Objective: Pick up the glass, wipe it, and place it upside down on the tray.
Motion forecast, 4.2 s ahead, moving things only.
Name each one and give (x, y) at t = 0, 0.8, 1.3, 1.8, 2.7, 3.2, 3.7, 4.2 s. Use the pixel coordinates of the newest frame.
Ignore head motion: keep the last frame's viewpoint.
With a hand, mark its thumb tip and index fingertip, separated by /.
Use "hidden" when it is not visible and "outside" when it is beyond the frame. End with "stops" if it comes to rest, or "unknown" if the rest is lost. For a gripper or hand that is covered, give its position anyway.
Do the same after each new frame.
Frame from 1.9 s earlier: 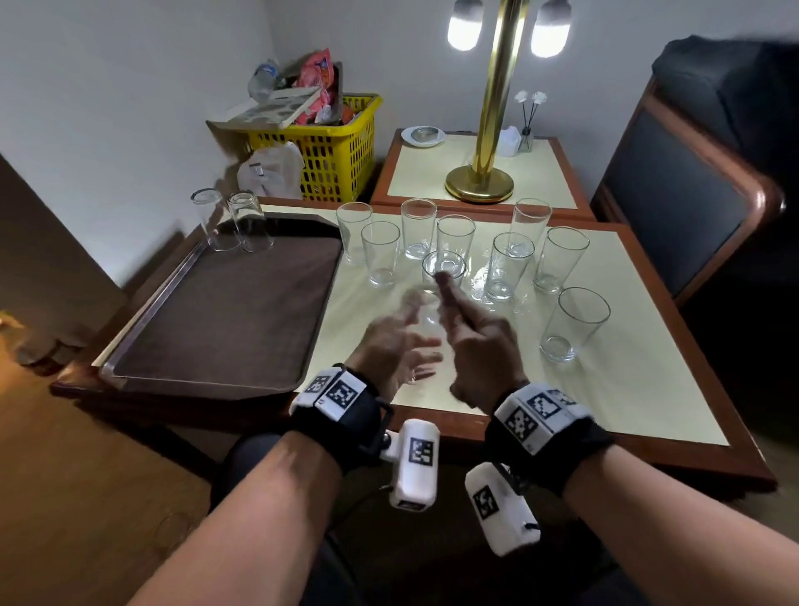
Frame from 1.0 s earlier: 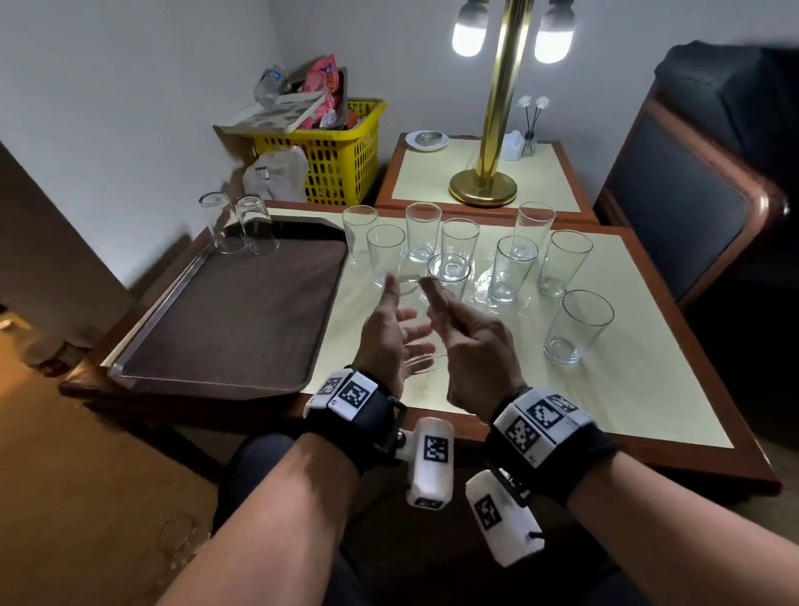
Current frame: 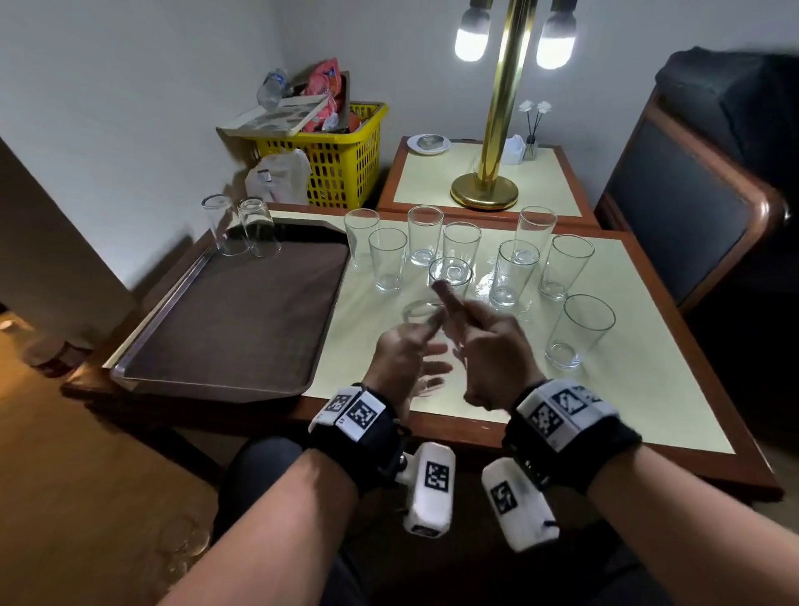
clear drinking glass: (427, 346) (432, 342) (442, 348) (441, 351) (441, 352) (404, 313) (431, 327) (429, 300)
small pinkish-brown cloth: (448, 306) (437, 320) (445, 323) (464, 327) (459, 327) (427, 323) (434, 338) (441, 310)
left hand: (440, 307)/(439, 331) (465, 342)/(428, 301) (476, 352)/(438, 309) (480, 352)/(435, 304) (485, 348)/(447, 311) (397, 274)/(380, 302) (426, 285)/(405, 313) (433, 268)/(413, 277)
right hand: (447, 300)/(436, 277) (450, 319)/(431, 317) (458, 317)/(438, 312) (472, 312)/(453, 314) (478, 311)/(456, 311) (449, 330)/(453, 321) (439, 372)/(406, 316) (427, 358)/(407, 296)

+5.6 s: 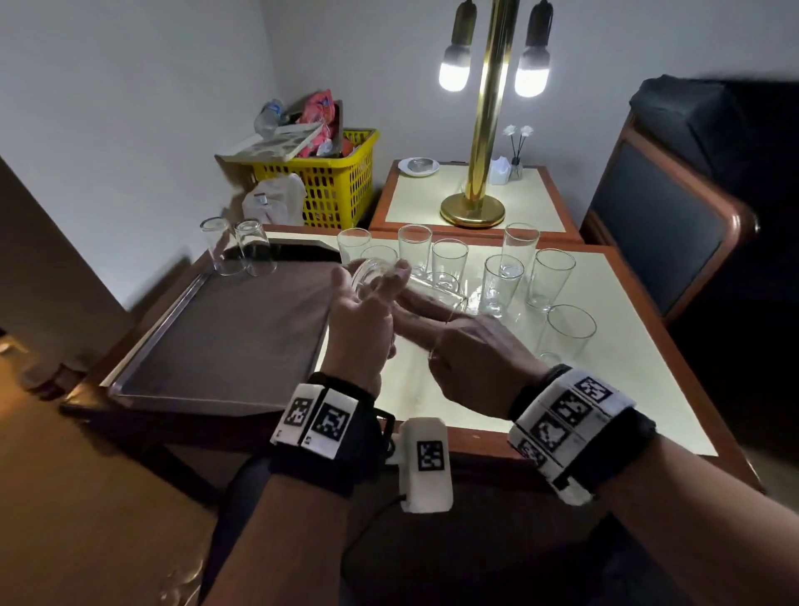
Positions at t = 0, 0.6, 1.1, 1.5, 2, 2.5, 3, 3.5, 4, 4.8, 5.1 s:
clear drinking glass: (409, 297) (416, 292) (404, 306) (398, 308) (397, 299) (406, 299) (399, 306) (384, 312) (382, 321) (392, 305) (390, 300)
small pinkish-brown cloth: (419, 307) (421, 305) (409, 310) (407, 312) (407, 316) (407, 313) (404, 314) (394, 330) (388, 328) (393, 313) (395, 314)
left hand: (403, 257)/(367, 258) (397, 259)/(379, 264) (392, 267)/(358, 273) (397, 269)/(375, 274) (394, 271)/(379, 270) (394, 264)/(378, 280) (397, 266)/(371, 273) (394, 280)/(375, 291) (368, 273)/(372, 291) (377, 267)/(361, 290) (382, 269)/(378, 285)
right hand: (439, 342)/(365, 294) (427, 350)/(394, 282) (426, 341)/(358, 298) (424, 347)/(358, 303) (399, 364)/(378, 287) (425, 351)/(383, 287) (417, 350)/(355, 301) (398, 368)/(365, 299) (396, 359)/(362, 299) (412, 341)/(358, 295) (391, 358)/(362, 292)

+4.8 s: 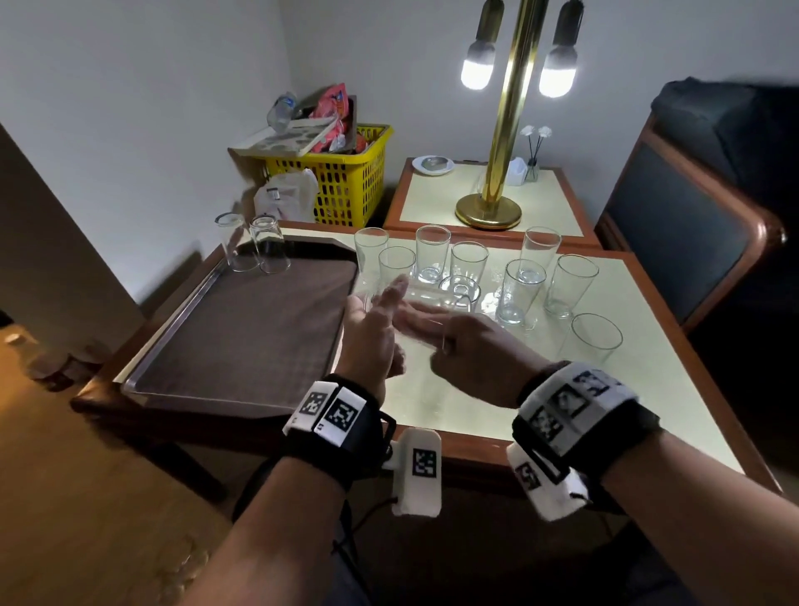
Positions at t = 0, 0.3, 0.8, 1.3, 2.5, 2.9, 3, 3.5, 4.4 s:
clear drinking glass: (422, 312) (421, 308) (412, 321) (328, 302) (307, 251) stops
clear drinking glass: (589, 342) (589, 342) (589, 342) (589, 342) (589, 342) (589, 342) (589, 342) (589, 342) (511, 363)
small pinkish-brown cloth: (419, 320) (424, 321) (406, 321) (393, 347) (412, 361) (409, 360) (411, 360) (537, 404) (588, 337)
left hand: (406, 272)/(384, 294) (411, 274)/(403, 289) (388, 283)/(400, 314) (341, 275)/(312, 270) (314, 279)/(300, 232) (320, 273)/(298, 224) (326, 274)/(308, 225) (542, 364)/(525, 357) (552, 370)/(534, 354)
right hand: (438, 348)/(385, 300) (419, 366)/(389, 298) (436, 356)/(372, 313) (417, 354)/(391, 335) (431, 389)/(394, 377) (437, 384)/(397, 373) (439, 385)/(403, 374) (578, 424)/(537, 405) (628, 362)/(595, 328)

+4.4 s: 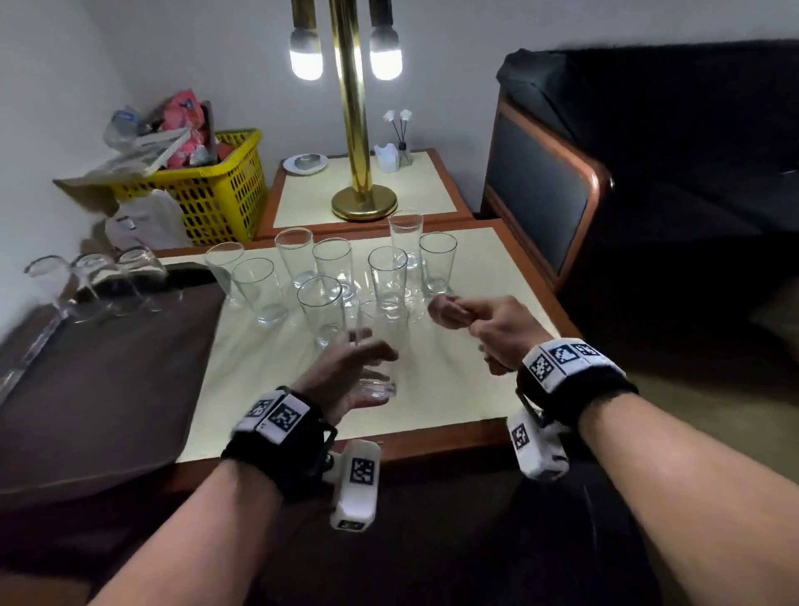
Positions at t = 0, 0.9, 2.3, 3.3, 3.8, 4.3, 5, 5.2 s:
clear drinking glass: (371, 356) (294, 362) (293, 358) (274, 360) (303, 368) (298, 370) (296, 376) (283, 373)
small pinkish-brown cloth: (447, 311) (303, 336) (319, 333) (295, 348) (320, 317) (299, 334) (308, 321) (294, 331)
left hand: (403, 355)/(391, 341) (261, 318)/(301, 341) (282, 311)/(298, 333) (233, 315)/(287, 343) (300, 331)/(307, 347) (288, 336)/(304, 361) (293, 338)/(301, 354) (274, 327)/(298, 360)
right hand: (484, 327)/(453, 301) (306, 338)/(310, 337) (311, 320)/(309, 309) (289, 339)/(287, 325) (303, 306)/(306, 303) (289, 318)/(288, 311) (296, 308)/(294, 305) (286, 318)/(287, 302)

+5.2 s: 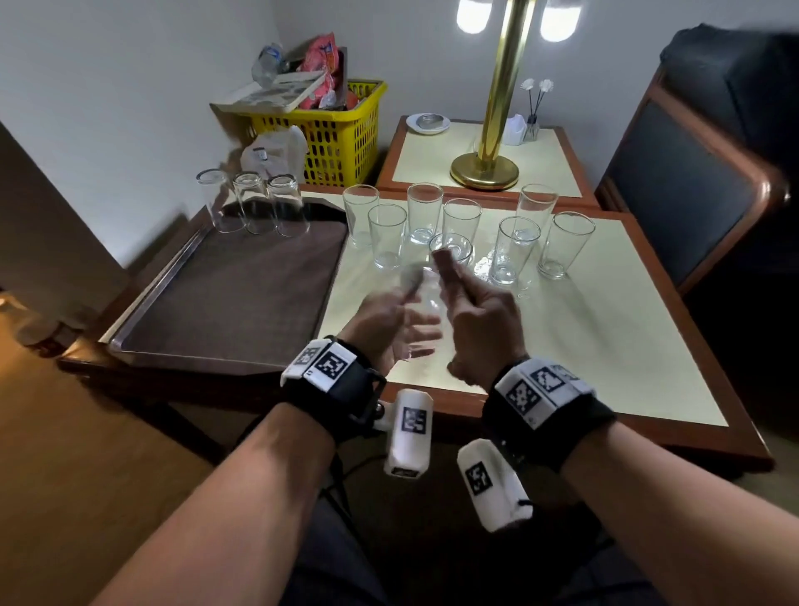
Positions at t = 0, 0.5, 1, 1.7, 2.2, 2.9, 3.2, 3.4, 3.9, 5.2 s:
clear drinking glass: (422, 312) (411, 304) (444, 316) (433, 303) (435, 310) (441, 320) (446, 327) (428, 322) (425, 309) (430, 317)
small pinkish-brown cloth: (446, 275) (436, 284) (473, 268) (463, 270) (461, 278) (473, 275) (481, 281) (451, 293) (441, 289) (437, 294)
left hand: (425, 268)/(432, 304) (399, 249)/(420, 288) (451, 280)/(443, 299) (433, 253)/(432, 284) (430, 271)/(437, 296) (446, 275)/(441, 301) (446, 288)/(445, 308) (420, 280)/(435, 314) (411, 257)/(421, 290) (467, 329)/(425, 278)
right hand: (445, 260)/(443, 246) (437, 274)/(430, 258) (471, 256)/(461, 256) (458, 262)/(454, 242) (460, 268)/(458, 247) (467, 270)/(458, 261) (473, 273)/(462, 271) (455, 291)/(446, 274) (444, 280)/(437, 264) (453, 289)/(437, 282)

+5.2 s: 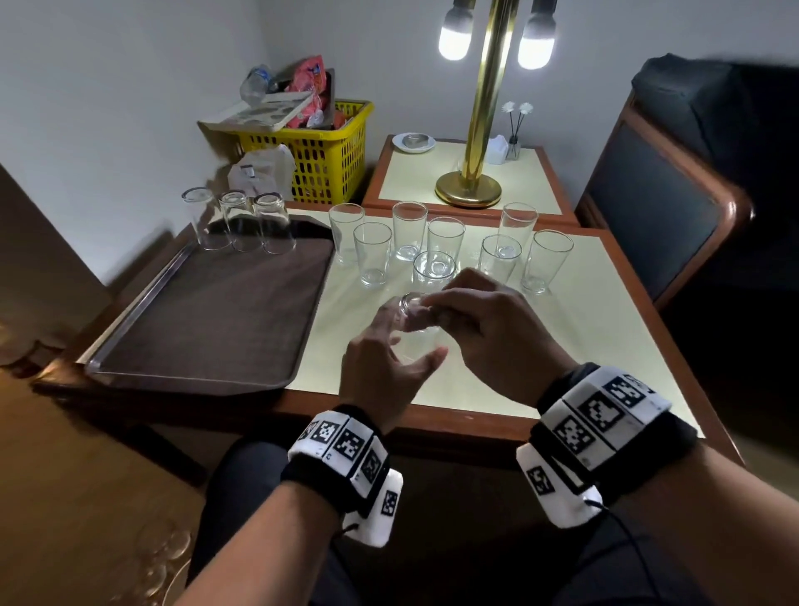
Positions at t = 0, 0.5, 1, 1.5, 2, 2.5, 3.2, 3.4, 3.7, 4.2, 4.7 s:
clear drinking glass: (413, 335) (417, 339) (427, 331) (421, 338) (404, 354) (375, 340) (392, 330) (402, 334) (407, 319) (399, 317) (409, 315)
small pinkish-brown cloth: (419, 314) (414, 311) (432, 302) (441, 311) (430, 334) (418, 346) (403, 339) (405, 339) (412, 333) (406, 320) (416, 331)
left hand: (450, 347)/(409, 296) (452, 346)/(409, 295) (460, 341)/(411, 290) (453, 347)/(404, 301) (445, 358)/(403, 317) (368, 305)/(354, 324) (396, 293)/(375, 315) (383, 296)/(373, 315) (387, 287)/(377, 296) (389, 276)/(366, 293) (409, 286)/(386, 292)
right hand: (435, 309)/(419, 302) (427, 308)/(412, 299) (446, 297)/(433, 295) (449, 303)/(436, 302) (442, 321)/(424, 319) (439, 340)/(436, 329) (393, 371)/(374, 321) (421, 371)/(364, 327) (415, 372)/(385, 307) (433, 350)/(361, 315) (417, 370)/(380, 307)

